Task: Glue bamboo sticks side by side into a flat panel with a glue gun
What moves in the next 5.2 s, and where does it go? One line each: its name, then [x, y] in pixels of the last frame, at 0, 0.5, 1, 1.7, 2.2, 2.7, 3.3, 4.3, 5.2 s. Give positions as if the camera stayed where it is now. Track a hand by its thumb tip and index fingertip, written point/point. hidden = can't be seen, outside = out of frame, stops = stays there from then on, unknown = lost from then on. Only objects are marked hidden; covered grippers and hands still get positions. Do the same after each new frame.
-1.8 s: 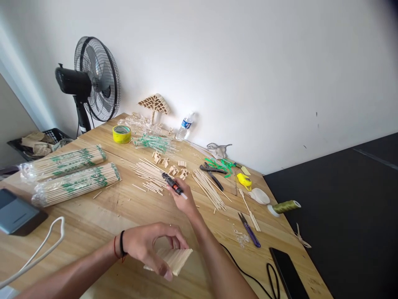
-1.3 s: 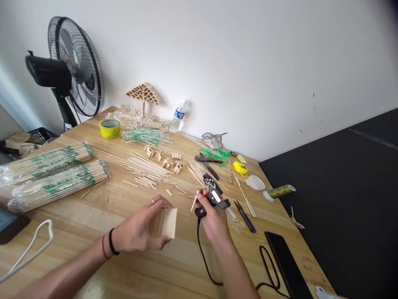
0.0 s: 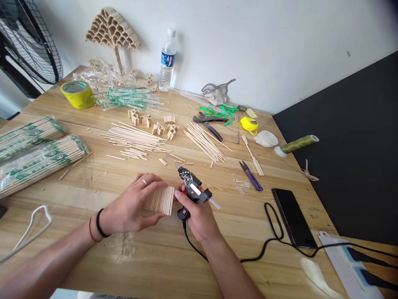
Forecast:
black and orange hot glue gun: [193, 186] [194, 186] [197, 192] [196, 193] [195, 194] [195, 194] [194, 194] [190, 192] [201, 186]
flat panel of bamboo sticks: [159, 200] [159, 200] [155, 194] [156, 196] [155, 196] [155, 197] [154, 198] [154, 196] [145, 187]
short bamboo stick: [172, 201] [171, 201] [169, 191] [170, 193] [170, 193] [169, 195] [168, 195] [167, 194] hidden
left hand: [161, 212]/[169, 188] [162, 212]/[168, 188] [163, 206]/[166, 181] [163, 209]/[166, 184] [164, 210]/[166, 183] [163, 213]/[168, 186] [163, 211]/[168, 186] [163, 209]/[167, 184] [154, 197]/[158, 178]
right hand: [175, 190]/[179, 194] [175, 190]/[176, 193] [171, 203]/[174, 178] [168, 204]/[173, 181] [168, 206]/[173, 179] [167, 208]/[173, 184] [168, 207]/[172, 182] [165, 207]/[172, 185] [181, 188]/[184, 189]

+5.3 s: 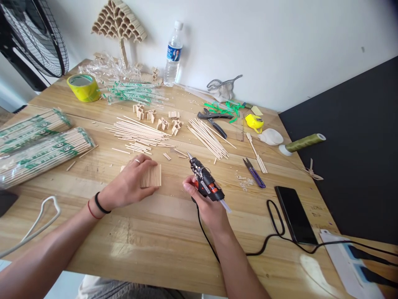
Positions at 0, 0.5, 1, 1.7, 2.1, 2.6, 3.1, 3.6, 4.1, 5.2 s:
black and orange hot glue gun: [205, 180] [204, 183] [184, 192] [209, 177] [200, 179] [173, 195] [187, 184] [174, 194] [182, 189] [191, 185]
flat panel of bamboo sticks: [147, 176] [146, 168] [145, 172] [147, 172] [141, 165] [150, 174] [151, 178] [151, 171] [152, 177] [139, 170]
left hand: [158, 185]/[160, 166] [153, 172]/[157, 162] [155, 180]/[159, 163] [152, 183]/[161, 160] [135, 171]/[152, 155] [149, 185]/[161, 165] [154, 188]/[161, 169] [146, 174]/[161, 166] [156, 184]/[164, 169] [139, 150]/[149, 160]
right hand: [186, 182]/[188, 184] [185, 184]/[190, 188] [171, 196]/[183, 200] [191, 177]/[195, 181] [184, 184]/[188, 183] [166, 204]/[173, 204] [173, 191]/[177, 192] [165, 201]/[173, 203] [171, 195]/[180, 199] [178, 188]/[187, 193]

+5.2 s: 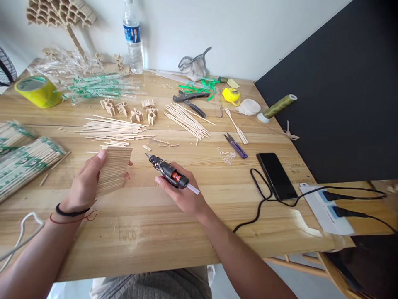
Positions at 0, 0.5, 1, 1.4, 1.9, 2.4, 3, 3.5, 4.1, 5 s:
black and orange hot glue gun: [169, 173] [179, 164] [182, 163] [181, 167] [174, 174] [175, 174] [180, 174] [178, 173] [178, 176] [195, 175]
flat panel of bamboo sticks: [114, 169] [126, 174] [133, 179] [141, 186] [141, 188] [140, 186] [141, 185] [140, 186] [139, 187] [144, 200]
left hand: [106, 149]/[126, 157] [137, 182]/[137, 161] [147, 188]/[142, 166] [152, 197]/[151, 170] [154, 200]/[154, 170] [156, 197]/[151, 171] [153, 195]/[151, 171] [152, 196]/[150, 172] [153, 197]/[149, 174] [155, 191]/[158, 184]
right hand: [157, 179]/[167, 181] [162, 171]/[170, 171] [164, 169]/[169, 168] [159, 180]/[162, 166] [150, 199]/[154, 168] [149, 194]/[152, 167] [150, 192]/[153, 167] [149, 193]/[152, 170] [149, 192]/[150, 170] [174, 187]/[185, 186]

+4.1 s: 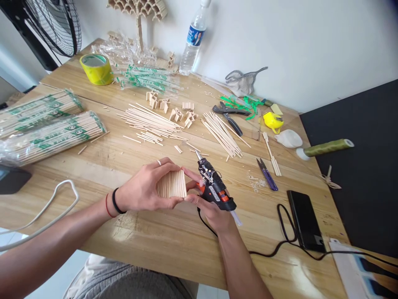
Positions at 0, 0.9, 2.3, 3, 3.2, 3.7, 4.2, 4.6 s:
black and orange hot glue gun: [216, 186] [232, 191] [219, 196] [219, 199] [218, 200] [219, 201] [218, 204] [218, 207]
flat panel of bamboo sticks: [171, 184] [168, 197] [161, 196] stops
left hand: [183, 198]/[183, 175] [182, 192]/[184, 186] [179, 196]/[178, 195] [180, 196]/[177, 195] [181, 196]/[177, 195] [181, 193]/[179, 195] [181, 193]/[177, 192] [179, 189]/[177, 191]
right hand: [182, 192]/[182, 170] [206, 195]/[216, 198] [216, 201]/[207, 209] [212, 202]/[210, 210] [211, 203]/[210, 213] [210, 205]/[210, 215] [210, 209]/[212, 218] [211, 213]/[216, 222]

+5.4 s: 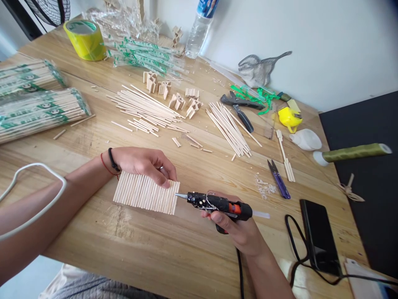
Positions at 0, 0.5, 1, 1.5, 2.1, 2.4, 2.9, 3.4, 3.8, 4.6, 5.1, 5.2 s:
black and orange hot glue gun: [219, 206] [219, 203] [220, 202] [217, 204] [215, 210] [216, 211] [216, 214] [216, 212] [217, 209] [220, 203] [219, 211] [220, 210]
left hand: [171, 189]/[170, 193] [171, 190]/[171, 196] [171, 189]/[173, 194] [170, 189]/[173, 191] [170, 189]/[172, 191] [170, 188]/[172, 190] [169, 188]/[172, 190] [170, 187]/[172, 189] [170, 188]/[173, 189] [171, 186]/[175, 190] [171, 188]/[178, 189] [171, 189]/[179, 190]
right hand: [210, 212]/[205, 219] [239, 223]/[202, 211] [234, 217]/[206, 215] [225, 216]/[202, 218] [219, 219]/[204, 225] [220, 220]/[205, 224] [221, 225]/[209, 233] [221, 221]/[206, 230] [220, 215]/[204, 221] [227, 208]/[203, 212] [234, 221]/[207, 228] [235, 219]/[205, 224]

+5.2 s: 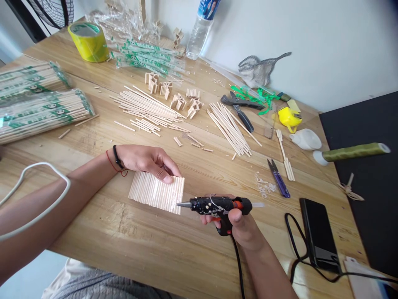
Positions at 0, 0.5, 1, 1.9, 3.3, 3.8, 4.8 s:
black and orange hot glue gun: [220, 207] [221, 199] [220, 205] [215, 215] [216, 209] [218, 203] [220, 201]
right hand: [235, 215]/[206, 221] [237, 212]/[204, 215] [233, 213]/[207, 219] [216, 226]/[206, 229] [215, 216]/[204, 221] [217, 207]/[202, 210] [225, 208]/[203, 211]

